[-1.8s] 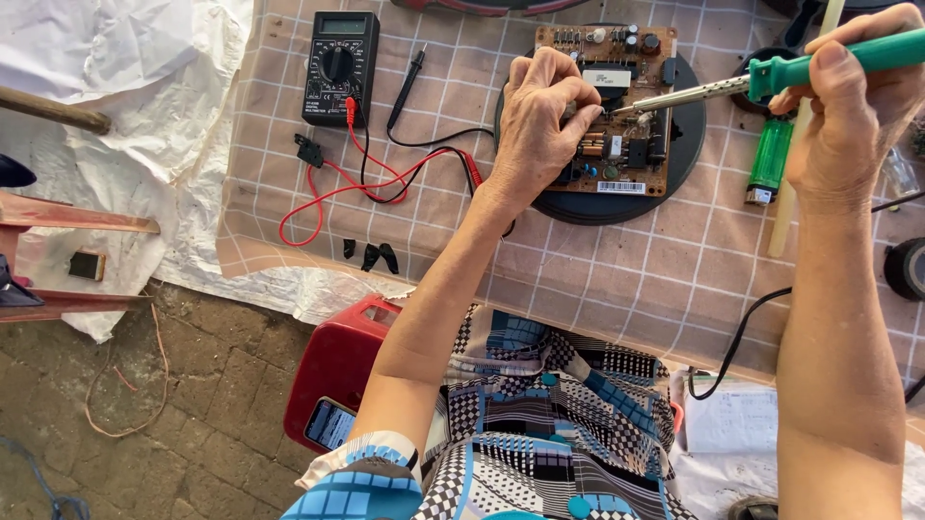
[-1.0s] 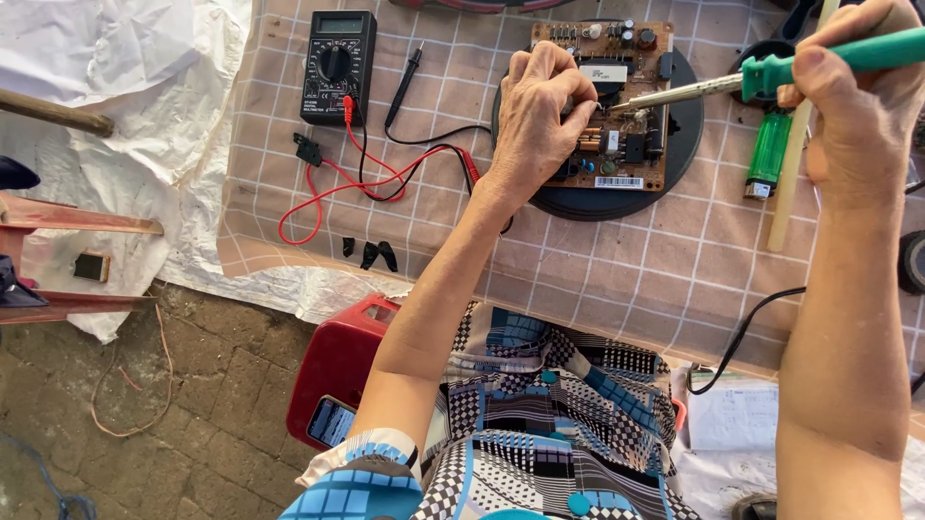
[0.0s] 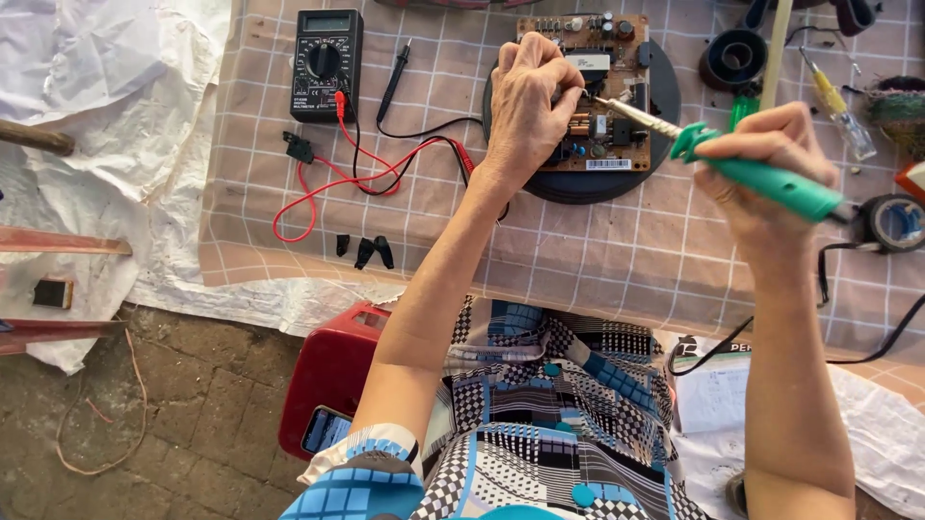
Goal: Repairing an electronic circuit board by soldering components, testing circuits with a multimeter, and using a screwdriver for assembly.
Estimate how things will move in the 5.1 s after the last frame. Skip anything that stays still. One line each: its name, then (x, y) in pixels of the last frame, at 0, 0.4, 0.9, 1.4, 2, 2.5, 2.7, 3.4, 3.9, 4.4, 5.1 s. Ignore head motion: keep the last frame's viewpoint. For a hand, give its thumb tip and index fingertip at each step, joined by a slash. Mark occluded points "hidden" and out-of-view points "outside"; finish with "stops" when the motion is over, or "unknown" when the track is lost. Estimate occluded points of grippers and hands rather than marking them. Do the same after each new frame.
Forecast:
green-handled soldering iron: (711, 149) (666, 203) (679, 213) (708, 186) (716, 180) (766, 182) (789, 174) (782, 27) (761, 30) (738, 24) (726, 14)
left hand: (574, 86)/(577, 94) (579, 88)/(576, 97) (579, 85)/(576, 95) (578, 91)/(576, 99) (577, 91)/(575, 100) (582, 86)/(578, 95) (584, 82)/(577, 90) (586, 68)/(586, 111) (580, 58)/(579, 107) stops
right hand: (691, 163)/(712, 147) (649, 216)/(649, 210) (661, 222)/(657, 218) (693, 206)/(696, 176) (667, 207)/(707, 162) (750, 197)/(769, 172) (805, 199)/(802, 167) outside/(801, 22) outside/(767, 23) outside/(762, 6) outside

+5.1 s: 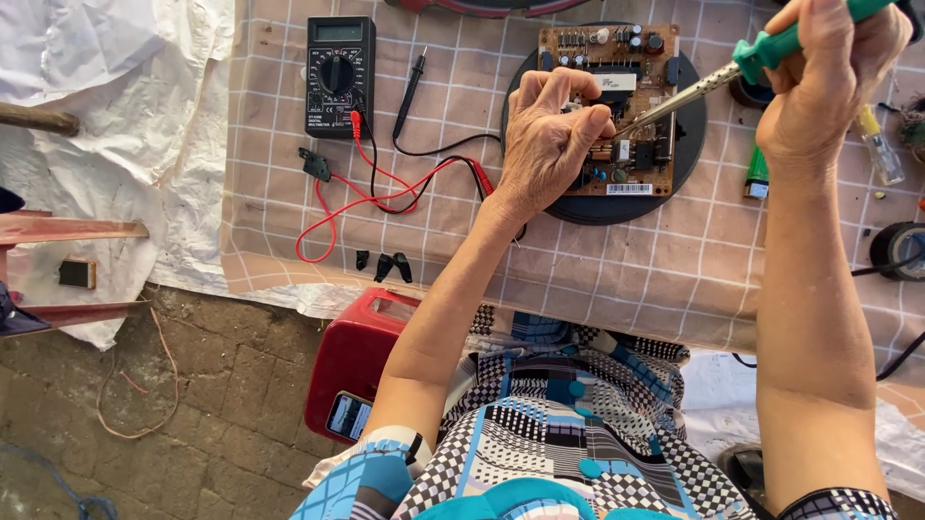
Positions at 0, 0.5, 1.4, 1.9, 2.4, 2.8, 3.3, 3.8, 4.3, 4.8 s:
green-handled soldering iron: (766, 52) (738, 27) (725, 43) (715, 39) (758, 9) (795, 61) (771, 78) (778, 79) (774, 83) (745, 111)
left hand: (604, 116)/(610, 144) (587, 105)/(603, 124) (545, 39)/(535, 9) (533, 61)/(528, 39) (535, 55)/(538, 36) (537, 59)/(544, 41) (536, 61)/(546, 48) stops
right hand: outside/(795, 35) outside outside/(738, 0) outside/(724, 9) outside/(911, 41) (880, 26)/(836, 31) (840, 43)/(802, 55) (856, 45)/(816, 57) (850, 51)/(814, 61) (807, 88)/(789, 89)

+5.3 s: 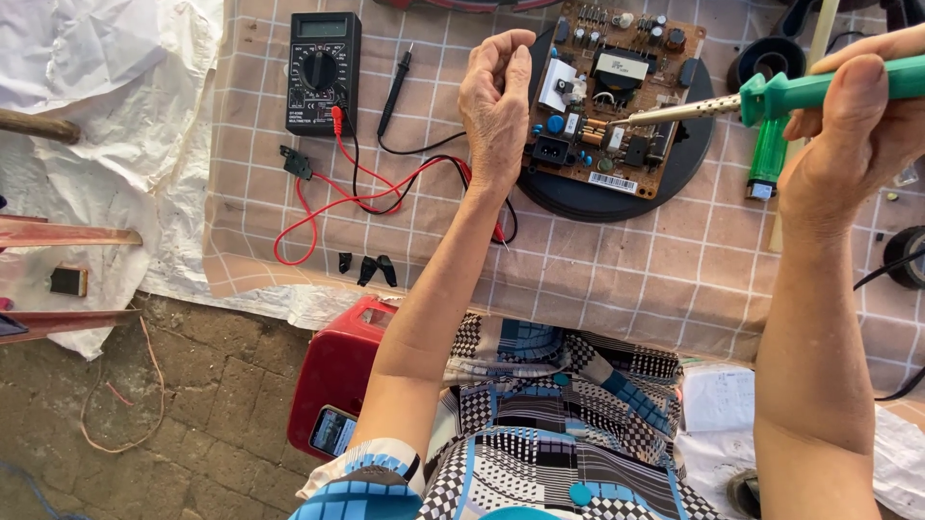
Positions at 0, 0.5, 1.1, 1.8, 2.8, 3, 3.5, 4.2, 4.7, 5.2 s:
green-handled soldering iron: (776, 97) (770, 110) (758, 128) (755, 126) (764, 133) (759, 131) (738, 153) (753, 144) (728, 148) (772, 155)
right hand: (869, 61)/(826, 72) (843, 77)/(813, 87) (814, 99)/(794, 115) (819, 105)/(794, 116) (847, 110)/(803, 120) (843, 111)/(799, 120) (771, 162)/(764, 146) (807, 127)/(819, 136) (768, 134)/(766, 133) (827, 167)/(813, 156)

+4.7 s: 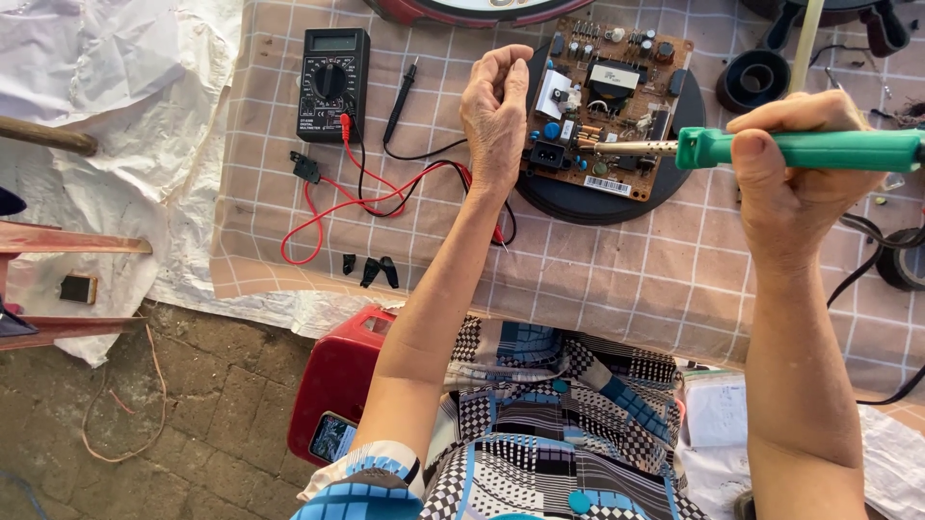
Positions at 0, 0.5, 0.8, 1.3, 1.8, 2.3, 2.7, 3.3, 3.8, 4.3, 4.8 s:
green-handled soldering iron: (714, 147) (772, 159) (885, 181) outside (911, 130) stops
screwdriver with clear and red handle: hidden hidden (810, 174) (810, 174) (810, 174) (884, 152) (672, 88) (649, 90) (648, 92) (631, 74) (613, 75)
left hand: (519, 66)/(532, 55) (524, 65)/(536, 57) (523, 61)/(533, 54) (525, 72)/(535, 66) (512, 96)/(522, 86) (502, 98)/(510, 87) (517, 88)/(521, 76) (521, 95)/(522, 82) (522, 96)/(523, 83) (524, 96)/(525, 84) (614, 95)/(599, 51)
right hand: (746, 129)/(747, 131) (802, 159)/(792, 152) outside outside (865, 183)/(864, 156) (904, 166)/(890, 151) (693, 64)/(713, 83) (656, 61)/(676, 82) (654, 63)/(675, 85) (652, 59)/(658, 48) (606, 39)/(683, 92)

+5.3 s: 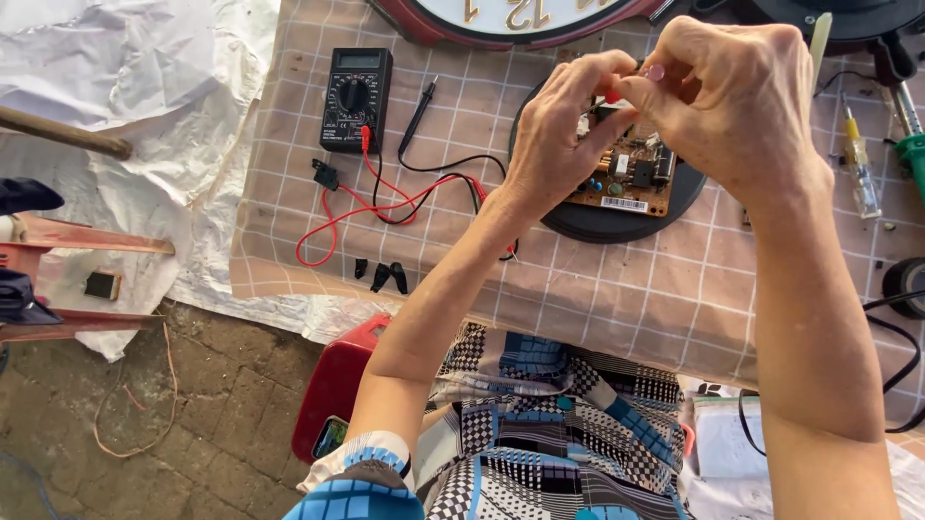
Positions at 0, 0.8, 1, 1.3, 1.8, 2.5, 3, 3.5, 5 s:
left hand: (634, 102)/(627, 79) (634, 99)/(624, 81) (628, 96)/(628, 83) (638, 97)/(630, 92) (642, 106)/(635, 80) (638, 103)/(633, 85) (631, 104)/(646, 68) (636, 108)/(631, 88) (610, 104)/(614, 100)
right hand: (625, 75)/(657, 89) (621, 80)/(661, 92) (627, 83)/(634, 67) (610, 91)/(641, 63) (612, 75)/(655, 88) (601, 94)/(643, 75) (619, 79)/(638, 83) (604, 70)/(639, 83) (609, 101)/(644, 80)

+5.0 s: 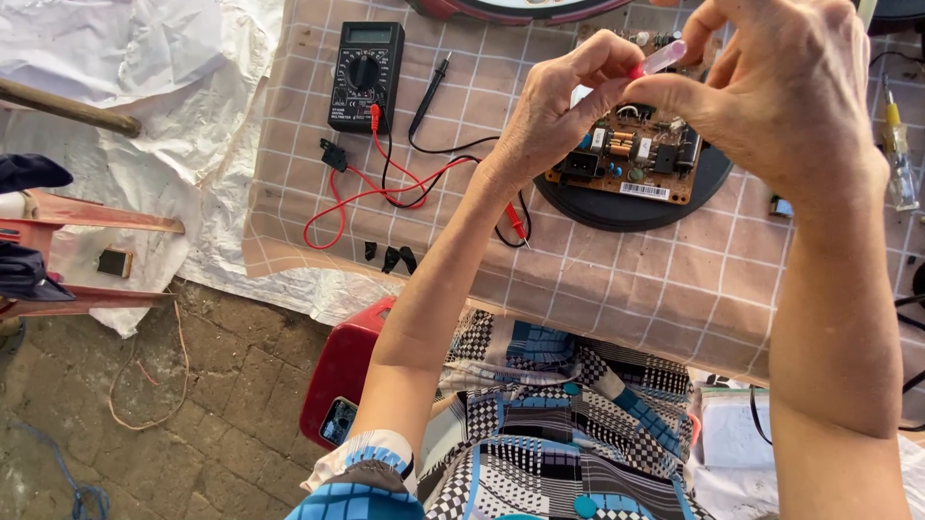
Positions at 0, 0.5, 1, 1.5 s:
screwdriver with clear and red handle: (636, 71) (658, 78) (923, 146) (840, 171)
left hand: (638, 83)/(643, 79) (616, 91)/(620, 61) (543, 91)/(547, 76) (541, 94)/(548, 86)
right hand: (637, 79)/(676, 57) (678, 37)/(694, 62) outside (844, 179)/(854, 195)

